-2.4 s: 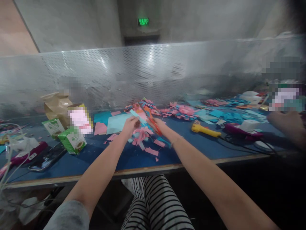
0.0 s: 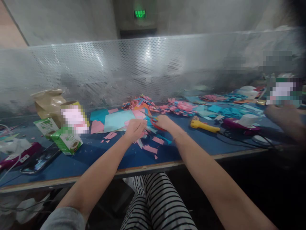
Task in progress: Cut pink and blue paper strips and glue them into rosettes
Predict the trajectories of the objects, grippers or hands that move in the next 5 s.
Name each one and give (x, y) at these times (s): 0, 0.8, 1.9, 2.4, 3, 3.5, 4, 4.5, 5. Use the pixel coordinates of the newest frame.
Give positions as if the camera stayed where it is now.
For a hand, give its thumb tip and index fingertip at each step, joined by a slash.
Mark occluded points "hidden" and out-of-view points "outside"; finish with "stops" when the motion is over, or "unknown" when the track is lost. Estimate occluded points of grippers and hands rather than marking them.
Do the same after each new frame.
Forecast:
orange and yellow scissors: (153, 121) (159, 107) stops
right hand: (154, 122)/(157, 124) (148, 121)/(153, 115) stops

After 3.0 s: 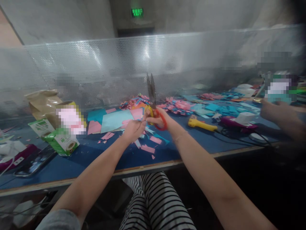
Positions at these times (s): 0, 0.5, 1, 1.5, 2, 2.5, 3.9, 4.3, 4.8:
left hand: (146, 122)/(142, 134) (146, 122)/(142, 134) (146, 122)/(142, 134) (145, 121)/(142, 134) (146, 122)/(142, 134) (145, 121)/(142, 134) (137, 129)/(137, 129) (139, 130)/(140, 129) (141, 128)/(140, 127)
right hand: (145, 121)/(149, 115) (144, 122)/(150, 114) (143, 121)/(150, 114) (144, 120)/(149, 114) (144, 121)/(149, 114) (144, 118)/(149, 113) (150, 117)/(151, 112) (153, 116)/(153, 110) (154, 115)/(154, 109)

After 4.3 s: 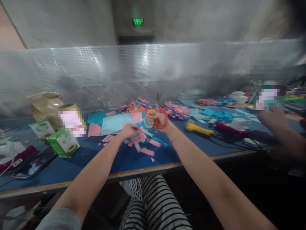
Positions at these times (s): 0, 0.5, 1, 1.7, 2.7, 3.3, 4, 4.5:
orange and yellow scissors: (157, 114) (158, 112) (158, 112) (154, 115) (150, 117) (151, 124) (150, 122) (148, 122)
left hand: (139, 133)/(140, 132) (141, 131)/(140, 130) (136, 130)/(134, 132) (145, 123)/(145, 123) (143, 128)/(142, 128) (123, 120)/(124, 121) (134, 127)/(132, 130) (139, 136)/(136, 138)
right hand: (153, 119)/(153, 114) (154, 119)/(154, 113) (155, 118)/(155, 113) (145, 120)/(149, 117) (143, 127)/(145, 122) (147, 132)/(149, 125) (146, 129)/(149, 124) (142, 129)/(146, 123)

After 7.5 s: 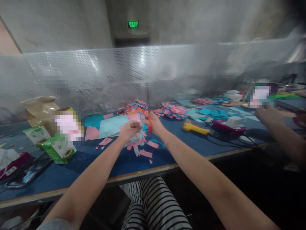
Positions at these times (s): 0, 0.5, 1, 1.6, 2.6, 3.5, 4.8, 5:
orange and yellow scissors: (149, 115) (149, 115) (149, 115) (149, 116) (151, 115) (143, 122) (141, 125) (141, 125)
light blue paper strip: (143, 124) (143, 124) (143, 123) (143, 123) (143, 124) (116, 112) (120, 112) (120, 111)
left hand: (143, 128)/(140, 125) (144, 129)/(141, 128) (144, 129)/(141, 128) (144, 130)/(141, 130) (144, 132)/(143, 133) (122, 114)/(122, 117) (126, 115)/(125, 117) (126, 114)/(125, 117)
right hand: (140, 120)/(147, 118) (142, 120)/(147, 118) (141, 120)/(147, 118) (142, 119)/(147, 118) (143, 118)/(148, 116) (138, 129)/(140, 127) (135, 129)/(142, 130) (135, 129)/(143, 130)

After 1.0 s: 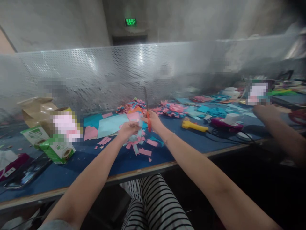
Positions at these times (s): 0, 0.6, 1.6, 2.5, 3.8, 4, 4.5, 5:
orange and yellow scissors: (148, 114) (148, 114) (150, 113) (142, 121) (140, 124) stops
light blue paper strip: (142, 122) (141, 121) (142, 123) (115, 111) (119, 111) stops
left hand: (143, 128)/(140, 127) (143, 128)/(140, 129) (143, 130)/(142, 132) (121, 113)/(120, 116) (125, 113)/(124, 116) stops
right hand: (140, 118)/(146, 117) (141, 118)/(146, 116) (141, 117)/(147, 114) (137, 127)/(139, 125) (134, 128)/(141, 128) (134, 128)/(142, 129) (134, 128)/(143, 129) (134, 128)/(144, 131)

